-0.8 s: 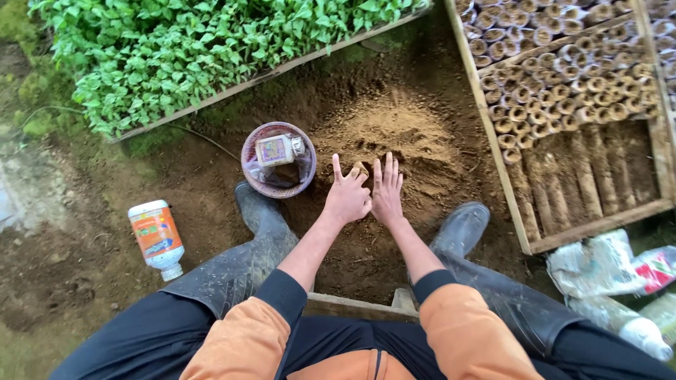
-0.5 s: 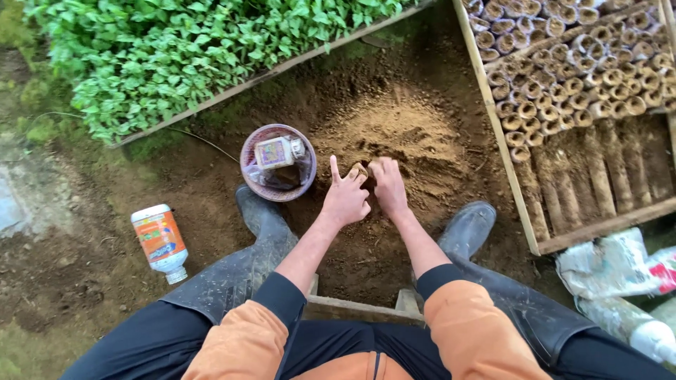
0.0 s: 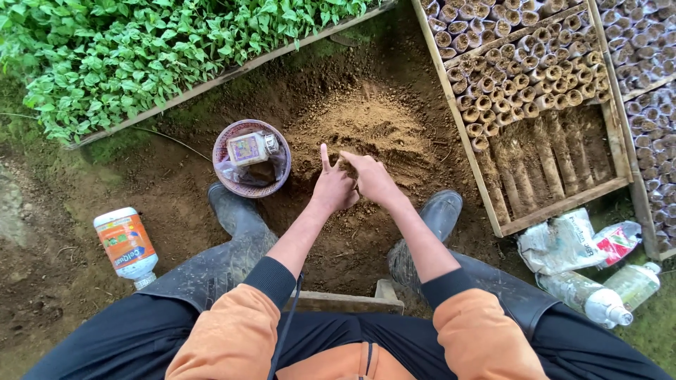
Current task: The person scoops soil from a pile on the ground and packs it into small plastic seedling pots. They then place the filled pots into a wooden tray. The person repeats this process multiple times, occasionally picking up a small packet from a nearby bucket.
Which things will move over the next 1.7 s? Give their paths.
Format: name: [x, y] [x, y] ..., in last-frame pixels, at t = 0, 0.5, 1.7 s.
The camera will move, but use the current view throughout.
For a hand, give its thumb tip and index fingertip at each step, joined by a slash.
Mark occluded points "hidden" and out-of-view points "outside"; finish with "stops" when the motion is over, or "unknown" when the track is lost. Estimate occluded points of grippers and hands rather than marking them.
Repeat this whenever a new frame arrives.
right hand: [361, 177]/[342, 152] [355, 188]/[375, 150] [358, 178]/[365, 143]

